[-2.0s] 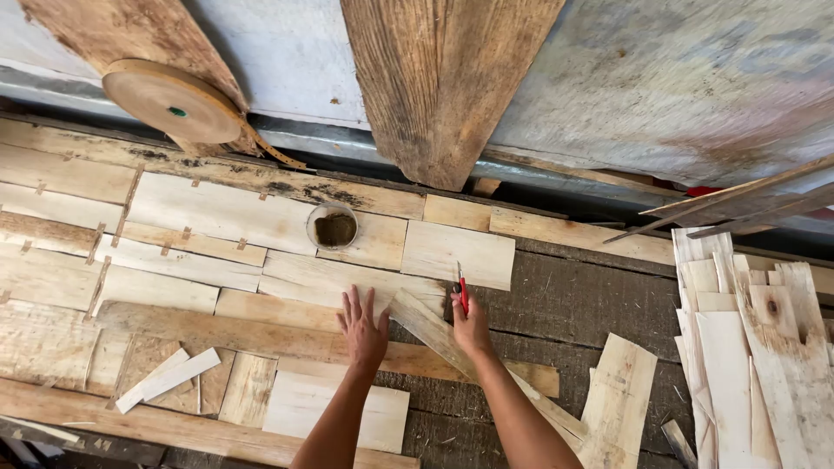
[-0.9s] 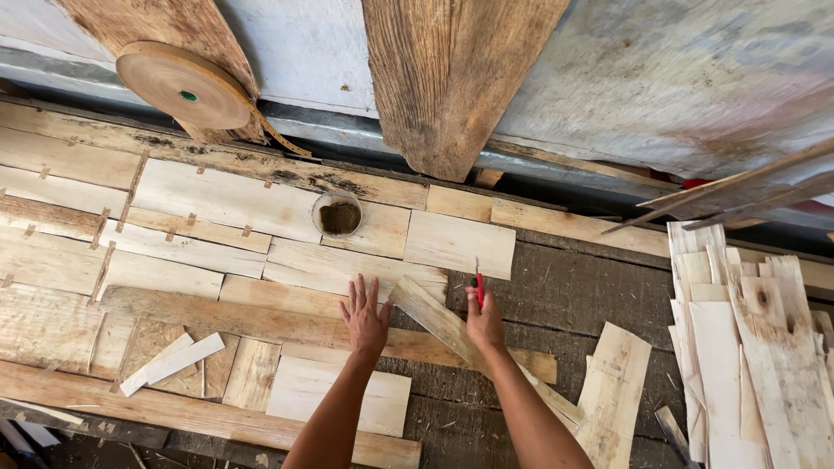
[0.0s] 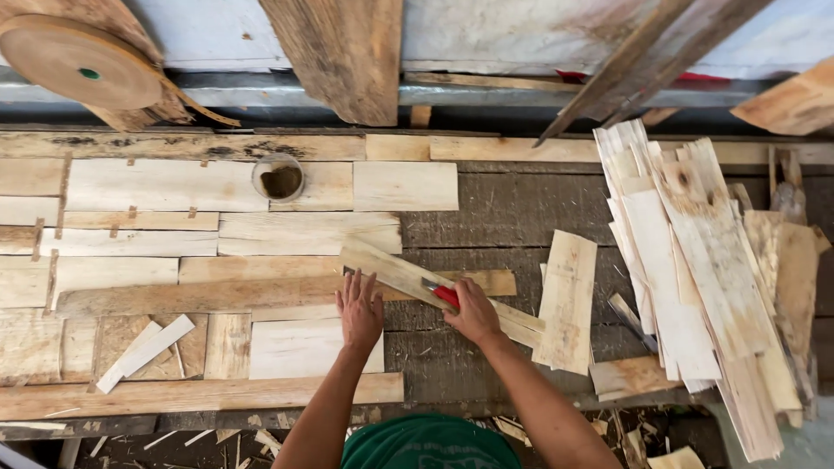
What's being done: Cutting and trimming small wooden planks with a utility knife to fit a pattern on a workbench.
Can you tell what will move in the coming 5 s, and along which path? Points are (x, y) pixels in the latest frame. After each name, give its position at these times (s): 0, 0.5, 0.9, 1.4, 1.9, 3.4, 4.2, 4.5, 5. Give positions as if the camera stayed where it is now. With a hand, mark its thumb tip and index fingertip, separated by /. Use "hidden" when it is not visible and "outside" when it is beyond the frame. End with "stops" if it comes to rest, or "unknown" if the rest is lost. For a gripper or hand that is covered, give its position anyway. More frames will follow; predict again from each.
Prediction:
red utility knife: (444, 294) (521, 295) (580, 299) (595, 287) (533, 284) (517, 325) (542, 315) (541, 315) (589, 314)
long narrow wooden strip: (442, 292) (431, 308) (430, 305) (430, 305) (419, 300) stops
wide yellowish veneer sheet: (568, 301) (568, 301) (560, 295) (548, 288) (492, 309) (437, 319) (458, 302) (459, 328) (467, 327)
short veneer piece with reddish streak: hidden hidden (598, 349) (598, 349) (598, 349) (598, 349) (598, 349) (598, 349) (631, 334)
left hand: (378, 293)/(373, 272) (420, 309)/(413, 285) (428, 312)/(420, 287) (429, 307)/(418, 287) (457, 278)/(455, 279) (372, 297)/(371, 305) (372, 307)/(369, 312) (375, 305)/(375, 318) (431, 307)/(427, 307)
right hand: (445, 311)/(455, 290) (513, 293)/(523, 296) (554, 305)/(581, 315) (571, 287)/(590, 293) (511, 303)/(530, 285) (506, 324)/(504, 332) (528, 316)/(524, 318) (528, 319)/(525, 324) (562, 320)/(595, 313)

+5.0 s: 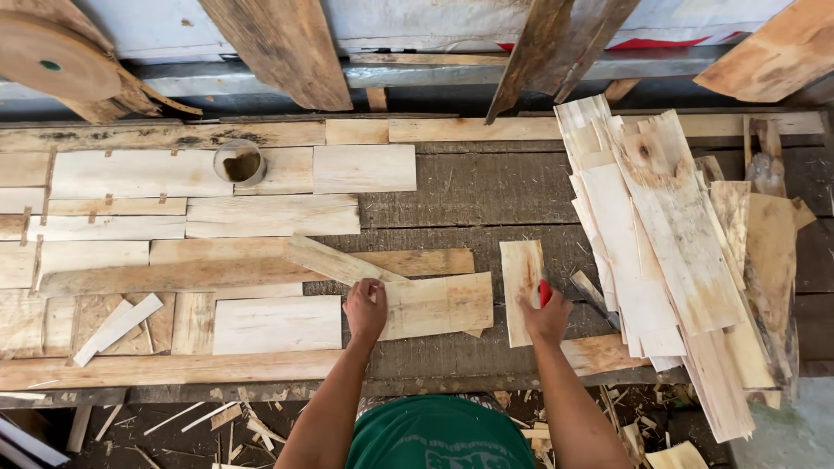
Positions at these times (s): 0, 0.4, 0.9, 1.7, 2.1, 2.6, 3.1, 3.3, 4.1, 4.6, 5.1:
red utility knife: (545, 292) (563, 273) (514, 250) (486, 238) (462, 229) (484, 212) (484, 214) (482, 215) (496, 185) (479, 200) (481, 199)
short veneer piece with reddish streak: (524, 292) (533, 276) (484, 234) (421, 223) (423, 192) (448, 152) (453, 141) (453, 141) (463, 95) (444, 148) (447, 140)
left hand: (381, 285)/(378, 285) (404, 279)/(401, 280) (431, 271)/(430, 271) (413, 250)/(414, 248) (428, 221)/(428, 213) (443, 219)/(444, 203) (446, 218)/(450, 195) (442, 210)/(442, 195) (438, 179)/(441, 186) (426, 204)/(422, 199) (434, 206)/(422, 188)
right hand: (518, 298)/(552, 291) (552, 275)/(556, 280) (497, 253)/(497, 255) (475, 237)/(476, 246) (457, 235)/(461, 227) (473, 220)/(472, 220) (475, 219)/(476, 214) (475, 218)/(475, 214) (481, 185)/(480, 185) (465, 207)/(467, 201) (468, 205)/(470, 199)

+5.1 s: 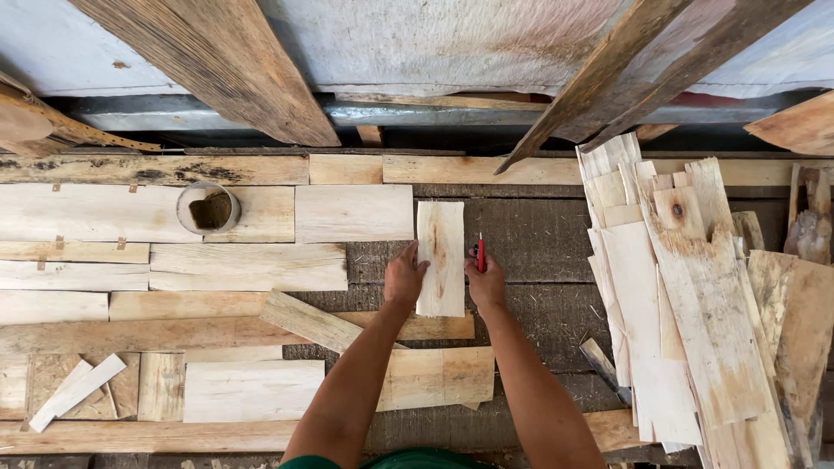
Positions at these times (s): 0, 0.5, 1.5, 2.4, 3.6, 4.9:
red utility knife: (481, 254) (488, 245) (468, 227) (463, 225) (462, 248) (462, 283)
left hand: (428, 264)/(416, 242) (448, 279)/(452, 247) (448, 284)/(446, 244) stops
right hand: (466, 261)/(469, 252) (479, 254)/(484, 238) (461, 243)/(475, 214) (458, 242)/(472, 209) (461, 264)/(470, 232) (455, 307)/(470, 272)

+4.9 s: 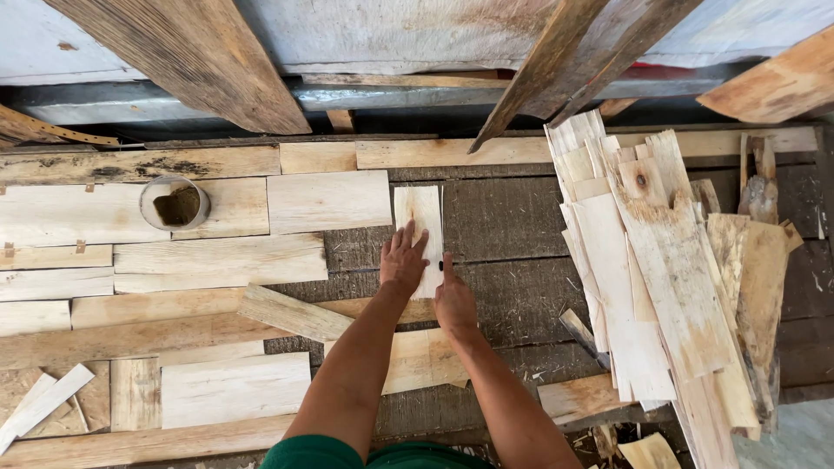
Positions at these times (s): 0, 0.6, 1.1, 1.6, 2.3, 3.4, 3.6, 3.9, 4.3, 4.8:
red utility knife: (444, 266) (447, 275) (452, 260) (453, 260) (449, 253) (447, 263) (447, 265) (447, 270) (448, 279) (452, 290)
left hand: (428, 263)/(425, 229) (428, 256)/(421, 224) (438, 293)/(437, 259) (431, 285)/(436, 256) stops
right hand: (439, 289)/(452, 254) (446, 290)/(456, 261) (452, 278)/(458, 248) (452, 278)/(459, 247) (449, 270)/(456, 240) (445, 282)/(454, 250) (445, 284)/(454, 252) (445, 290)/(454, 258) (445, 299)/(455, 268) (448, 312)/(459, 278)

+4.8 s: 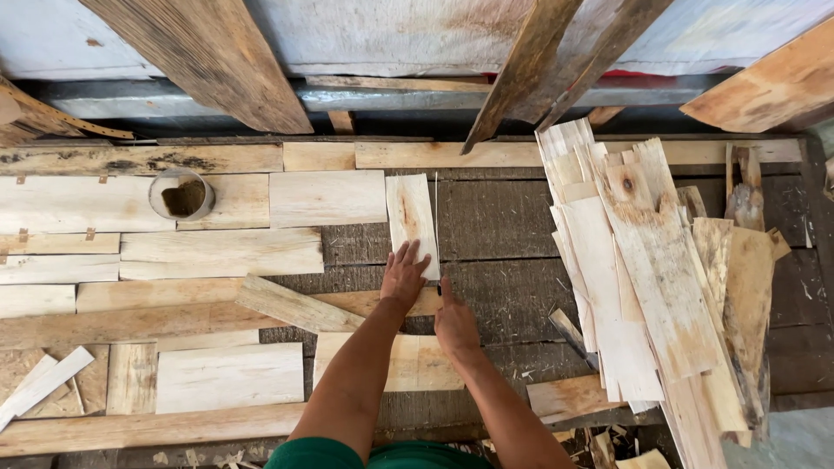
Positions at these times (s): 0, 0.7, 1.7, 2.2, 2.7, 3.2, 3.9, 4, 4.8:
red utility knife: (443, 288) (440, 250) (436, 253) (436, 261) (438, 270) (454, 266) (466, 268) (478, 271) (443, 292)
short veneer piece with reddish streak: (412, 228) (408, 230) (408, 228) (407, 228) (407, 228) (411, 230) (412, 243) (401, 243) (375, 269)
thin wood sliver: (437, 227) (437, 227) (437, 227) (437, 227) (437, 227) (437, 227) (455, 232) (469, 234) (417, 374)
left hand: (423, 279)/(429, 255) (419, 283)/(427, 256) (420, 282)/(426, 255) (419, 281)/(426, 256) (418, 281)/(426, 255) (418, 273)/(410, 244) (405, 262)/(403, 262) (397, 262)/(395, 261) (384, 289)/(389, 290)
right hand: (439, 309)/(450, 276) (437, 264)/(445, 235) (433, 268)/(442, 240) (435, 278)/(443, 247) (435, 289)/(444, 257) (441, 271)/(450, 267) (455, 274)/(453, 278) (465, 279)/(461, 281) (426, 300)/(428, 295)

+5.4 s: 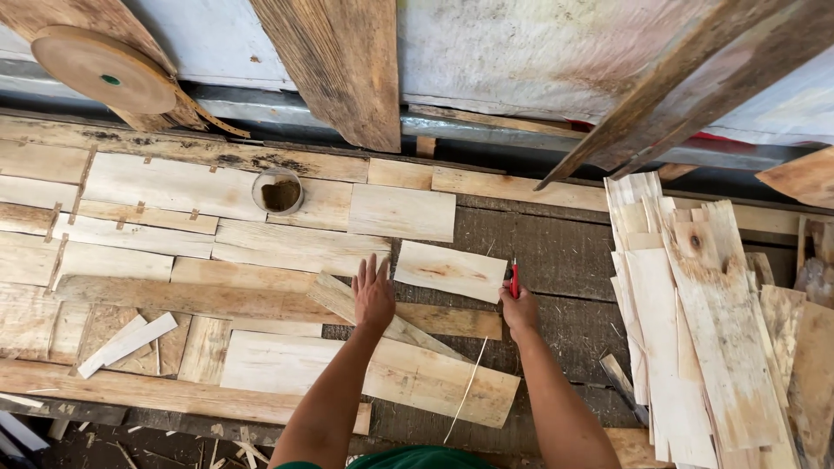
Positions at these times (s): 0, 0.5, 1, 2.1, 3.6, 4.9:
red utility knife: (515, 278) (507, 272) (505, 269) (503, 270) (497, 294) (454, 353)
left hand: (390, 281)/(384, 258) (385, 278)/(388, 257) (390, 280)/(391, 258) (387, 281)/(393, 263) (384, 296)/(383, 279) (393, 321)/(390, 316)
right hand: (501, 287)/(503, 285) (496, 280)/(499, 275) (495, 277)/(499, 271) (494, 279)/(499, 272) (488, 296)/(489, 292) (456, 377)/(462, 351)

